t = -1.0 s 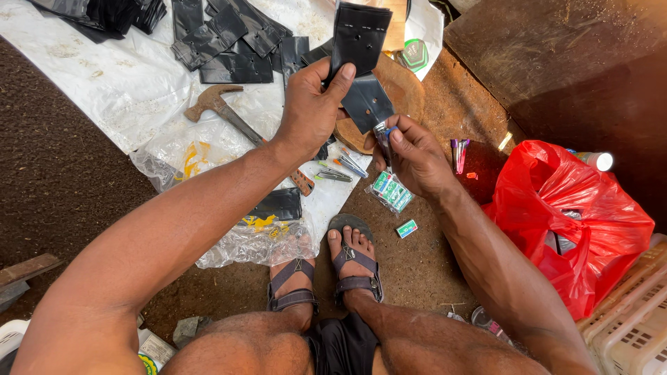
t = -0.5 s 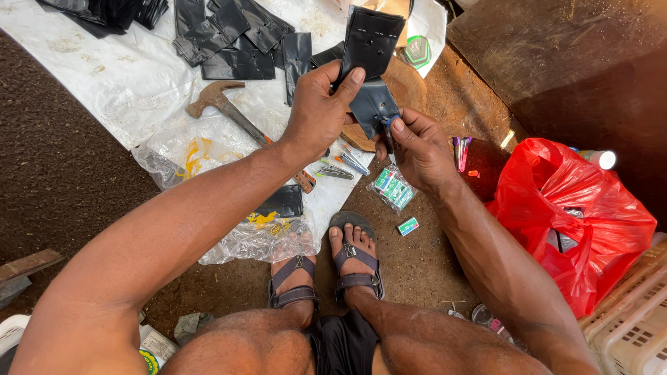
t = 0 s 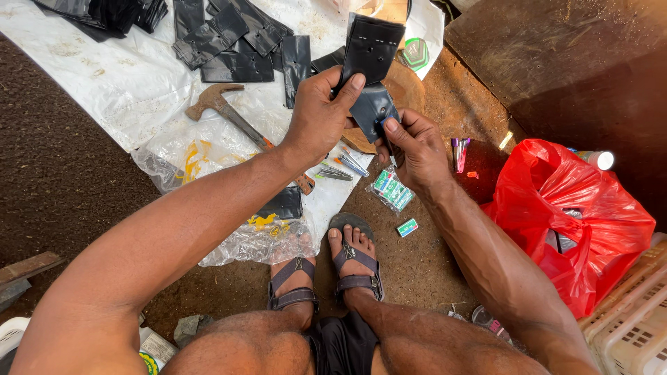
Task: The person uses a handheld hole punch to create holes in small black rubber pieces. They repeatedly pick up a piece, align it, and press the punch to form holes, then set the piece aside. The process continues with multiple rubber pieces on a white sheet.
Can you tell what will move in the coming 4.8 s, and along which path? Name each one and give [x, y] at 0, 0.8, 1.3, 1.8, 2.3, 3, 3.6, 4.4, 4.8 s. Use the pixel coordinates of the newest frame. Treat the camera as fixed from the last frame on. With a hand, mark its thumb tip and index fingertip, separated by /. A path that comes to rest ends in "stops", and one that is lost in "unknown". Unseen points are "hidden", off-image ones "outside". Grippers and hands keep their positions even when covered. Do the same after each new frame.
stack of black plastic pieces: [370, 56] [372, 60] [373, 54] [376, 57] [381, 75] [373, 72] [363, 48] [370, 56] [370, 56]
blue and metal stapler-like punch: [388, 135] [398, 136] [389, 144] [382, 141] [439, 119] [427, 118] [392, 139] stops
left hand: [359, 79]/[370, 86] [363, 81]/[372, 88] [365, 74]/[377, 83] [366, 78]/[378, 86] [372, 113]/[382, 103] [366, 92]/[376, 99] [356, 73]/[367, 76] [363, 79]/[370, 86] [362, 80]/[371, 83]
right hand: [389, 121]/[384, 128] [401, 116]/[391, 121] [394, 130]/[381, 131] [382, 131]/[376, 133] [406, 120]/[405, 113] [398, 110]/[400, 119] [404, 127]/[384, 135] [394, 127]/[380, 129] [395, 124]/[380, 127]

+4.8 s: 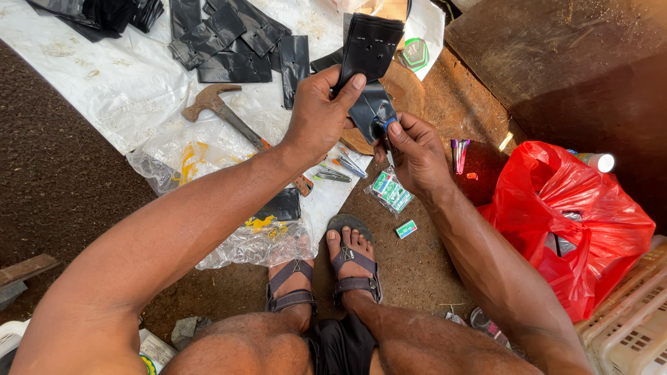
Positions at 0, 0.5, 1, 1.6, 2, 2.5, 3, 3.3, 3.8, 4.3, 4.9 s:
stack of black plastic pieces: [370, 55] [372, 56] [370, 58] [371, 55] [372, 55] [372, 57] [371, 66] [369, 69] [371, 65] [360, 40] [371, 53]
blue and metal stapler-like punch: [388, 136] [388, 136] [399, 135] [393, 139] [380, 139] [390, 142] [434, 117] [428, 115] [435, 112] [388, 137] [388, 137]
left hand: [362, 80]/[370, 83] [364, 81]/[372, 88] [362, 81]/[371, 86] [362, 80]/[371, 86] [364, 78]/[372, 85] [362, 84]/[371, 90] [369, 85]/[380, 91] [362, 81]/[375, 98] [363, 85]/[373, 96] [351, 64]/[364, 70] [360, 77]/[371, 86]
right hand: [394, 125]/[380, 127] [391, 123]/[385, 129] [406, 117]/[390, 118] [404, 126]/[386, 128] [387, 132]/[373, 134] [383, 137]/[377, 137] [411, 117]/[403, 111] [390, 116]/[401, 113] [411, 110]/[409, 119] [400, 130]/[385, 129] [395, 128]/[382, 127]

